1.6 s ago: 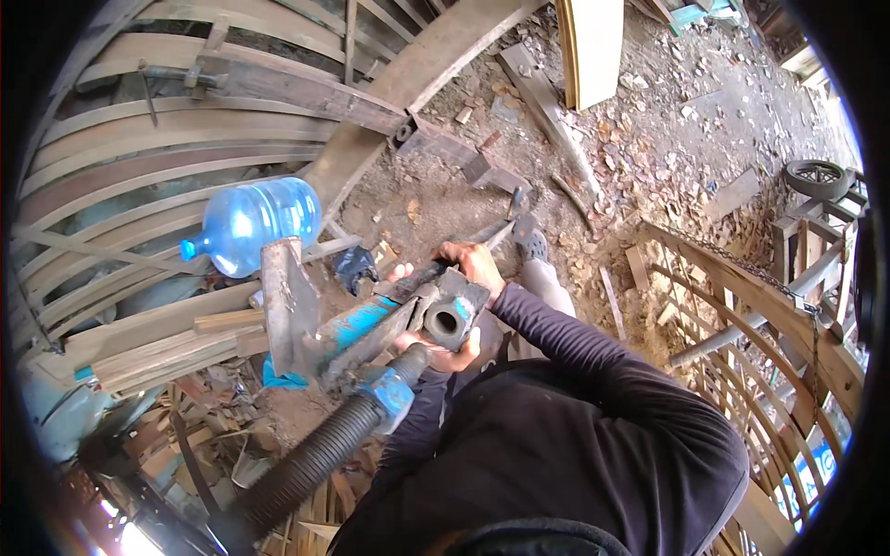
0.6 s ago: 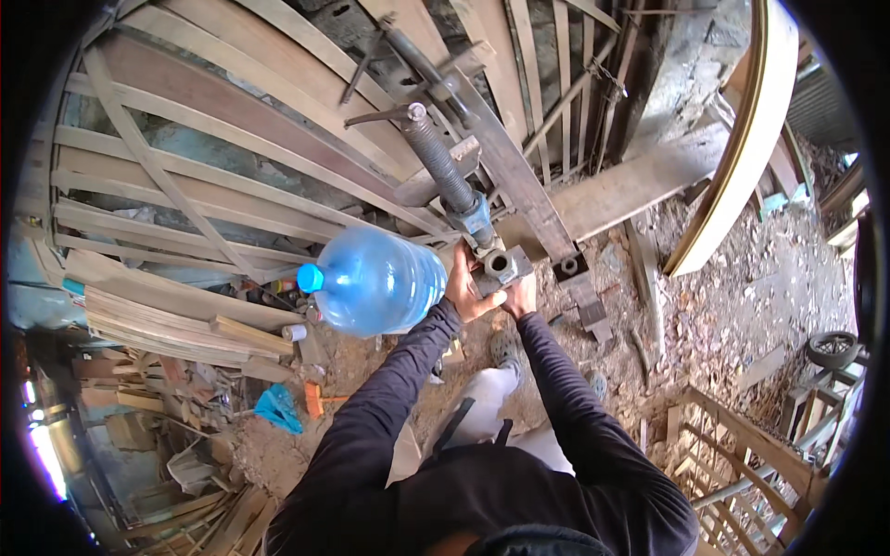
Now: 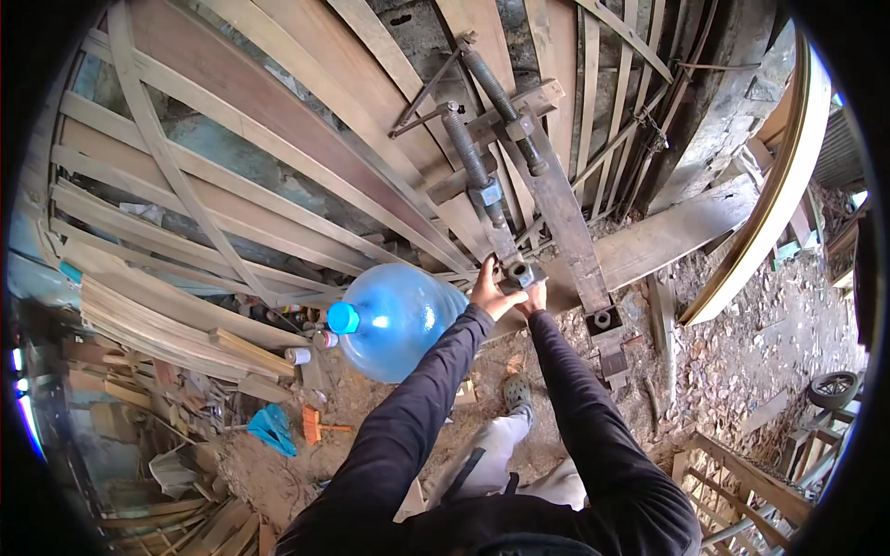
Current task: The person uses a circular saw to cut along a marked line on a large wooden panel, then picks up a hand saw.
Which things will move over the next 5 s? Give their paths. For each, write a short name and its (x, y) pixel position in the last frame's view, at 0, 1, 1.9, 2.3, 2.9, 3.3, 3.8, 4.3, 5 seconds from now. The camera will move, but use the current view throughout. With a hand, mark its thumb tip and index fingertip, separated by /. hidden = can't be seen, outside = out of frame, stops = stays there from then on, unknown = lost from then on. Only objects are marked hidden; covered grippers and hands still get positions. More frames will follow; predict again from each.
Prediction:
long metal bar clamp with blue paint: (495, 220) (526, 229) (535, 315) stops
left hand: (529, 284)/(506, 250) (454, 457)/(441, 441) (524, 487)/(510, 476) outside/(509, 550) outside (451, 541)/(457, 535) outside (406, 532)/(416, 527) (353, 519)/(369, 512)
right hand: (511, 276)/(520, 263) (520, 279)/(531, 264) (606, 461)/(604, 454) (570, 468)/(574, 457) (487, 504)/(502, 494) (428, 487)/(449, 483) (348, 476)/(361, 469) (285, 424)/(292, 419) (250, 415)/(255, 409)

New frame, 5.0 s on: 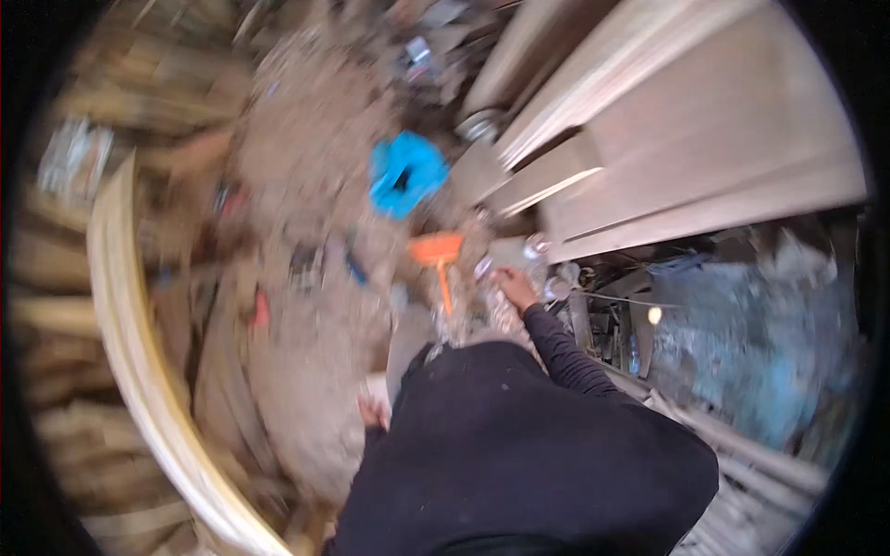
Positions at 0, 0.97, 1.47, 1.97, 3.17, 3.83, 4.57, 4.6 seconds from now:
turquoise drinking bottle: hidden hidden hidden outside (280, 231) (285, 172) outside outside
turquoise bottle cap: hidden hidden hidden hidden (228, 235) (208, 169) (241, 262) (244, 260)
left hand: (353, 395)/(361, 394) (348, 304)/(347, 309) (398, 336)/(401, 344) (356, 211)/(345, 211) (216, 274)/(183, 262) (249, 149)/(180, 163) (233, 246)/(238, 251) (238, 244)/(244, 248)

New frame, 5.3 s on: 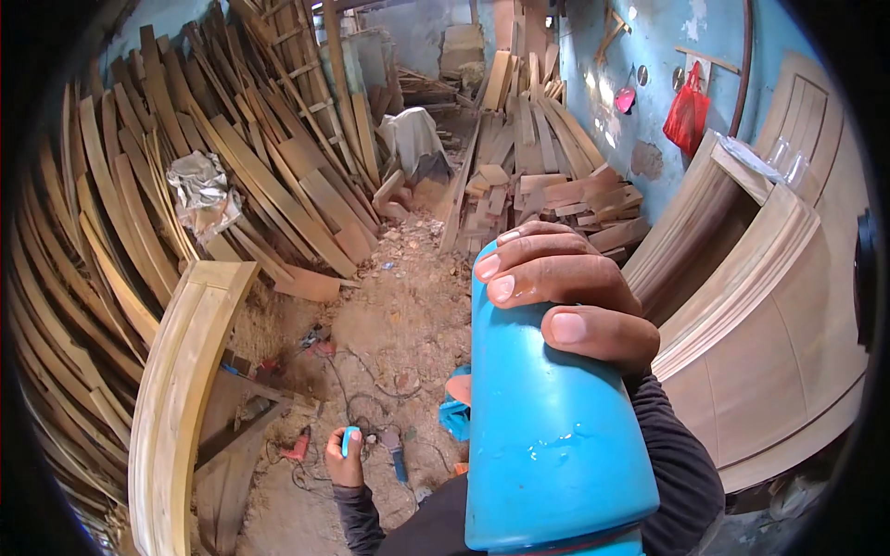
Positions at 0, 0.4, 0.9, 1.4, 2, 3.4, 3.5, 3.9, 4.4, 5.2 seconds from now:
turquoise drinking bottle: (553, 417) (572, 414) (596, 411) (610, 406) (611, 403) (510, 411) (501, 414) (487, 424) (466, 431) (561, 360)
turquoise bottle cap: (350, 441) (353, 440) (363, 440) (363, 442) (372, 438) (464, 396) (459, 398) (441, 420) (431, 411) (560, 320)
left hand: (356, 428)/(354, 431) (360, 430)/(358, 433) (369, 429)/(366, 430) (369, 432)/(366, 431) (380, 429)/(376, 429) (491, 409)/(455, 362) (483, 412)/(453, 364) (467, 430)/(454, 385) (452, 425)/(425, 346) (586, 342)/(593, 288)
right hand: (509, 364)/(539, 316) (520, 356)/(562, 307) (537, 347)/(604, 299) (555, 338)/(620, 293) (556, 333)/(618, 291) (489, 438)/(490, 396) (483, 441)/(481, 393) (476, 461)/(472, 407) (451, 458)/(451, 404) (552, 405)/(560, 353)

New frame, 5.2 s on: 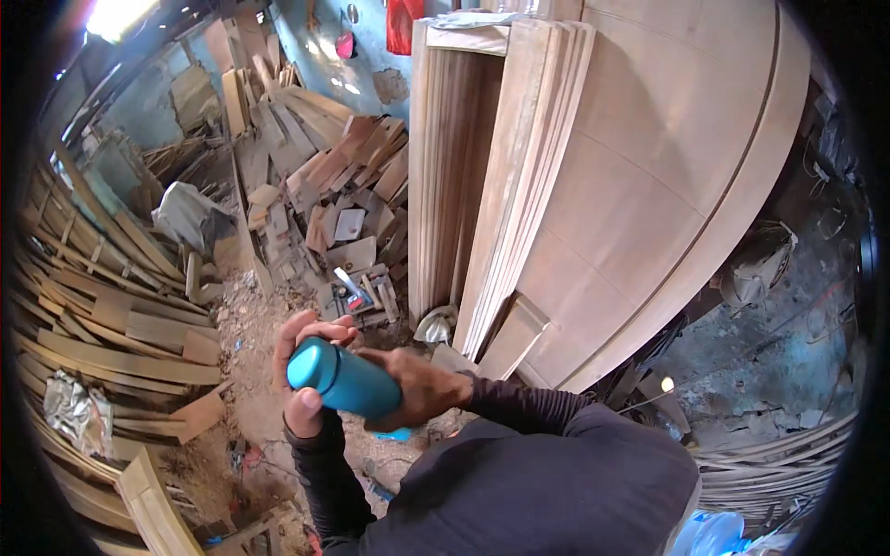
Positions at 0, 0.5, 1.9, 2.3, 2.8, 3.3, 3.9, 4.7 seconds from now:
turquoise drinking bottle: (356, 385) (576, 3) hidden hidden hidden hidden hidden (457, 3)
left hand: (325, 392)/(316, 309) (367, 373)/(338, 312) (444, 537)/(451, 524) (405, 541)/(413, 528) outside (90, 428)/(95, 426) (83, 363)/(91, 365) (65, 312)/(63, 306)
right hand: (381, 432)/(353, 377) outside (497, 374)/(499, 376) (437, 420)/(445, 421) (158, 492)/(163, 494) (92, 390)/(95, 392) (77, 346)/(70, 349) (65, 329)/(56, 316)

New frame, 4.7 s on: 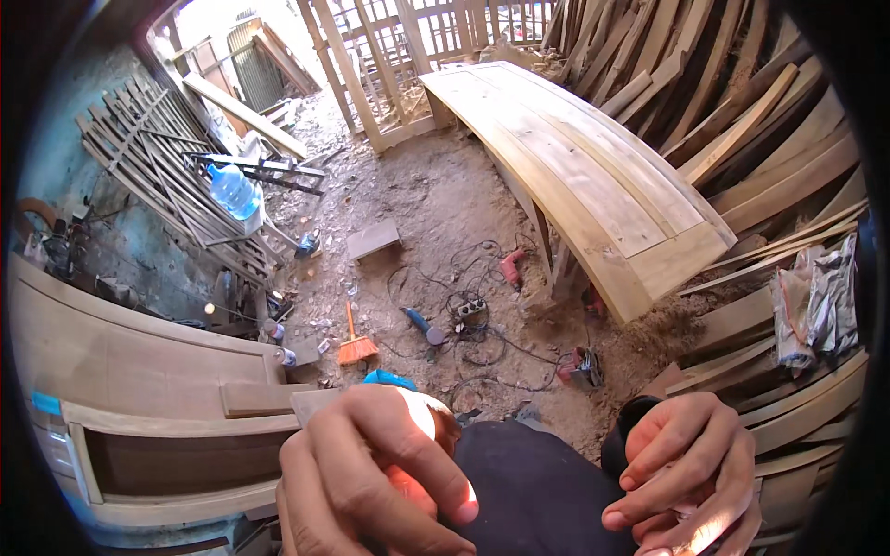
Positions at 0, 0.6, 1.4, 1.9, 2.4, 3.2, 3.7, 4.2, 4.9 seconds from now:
red-handled circular saw: (581, 368) (581, 368) (581, 368) (581, 368) (581, 368) (581, 368) (581, 368) (594, 386) (529, 395)

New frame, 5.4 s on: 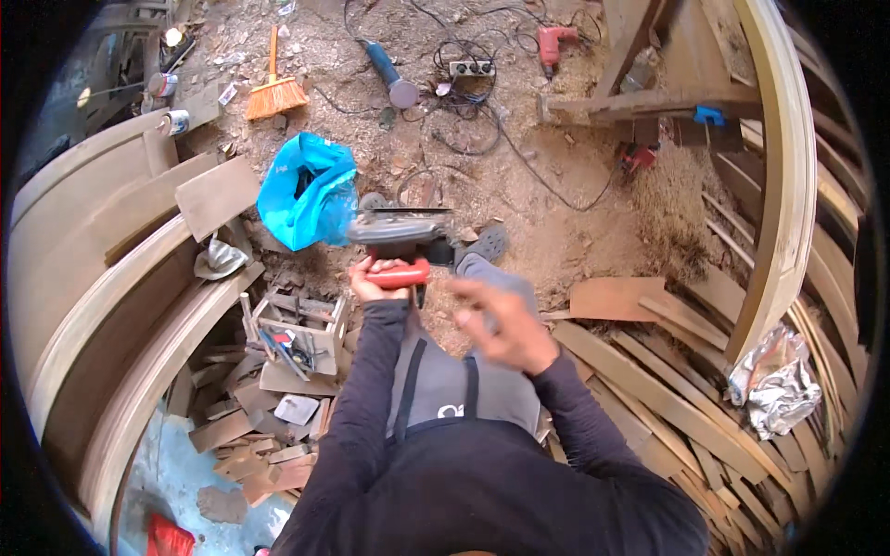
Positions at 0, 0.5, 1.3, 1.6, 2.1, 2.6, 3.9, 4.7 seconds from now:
red-handled circular saw: (398, 246) (372, 232) (445, 205) (439, 196) (441, 194) (439, 195) (439, 195) (419, 200)
white power strip: (471, 67) (471, 67) (471, 67) (476, 84) (474, 114) stops
black drill plug and cord: (485, 67) (485, 67) (497, 65) (495, 88) (492, 120) (498, 122) (490, 74) hidden
left hand: (367, 256)/(368, 266) (346, 261)/(351, 273) (421, 219)/(423, 209) (413, 212)/(415, 202) (413, 209)/(417, 202) (415, 210)/(415, 205) (412, 208)/(412, 208) (394, 214)/(397, 205)
right hand: (470, 310)/(463, 277) (518, 136)/(523, 119) (498, 68)/(506, 66) (497, 91)/(507, 90) (495, 126)/(502, 123) (499, 128)/(505, 125) (494, 107)/(500, 107) (454, 139)/(458, 133)

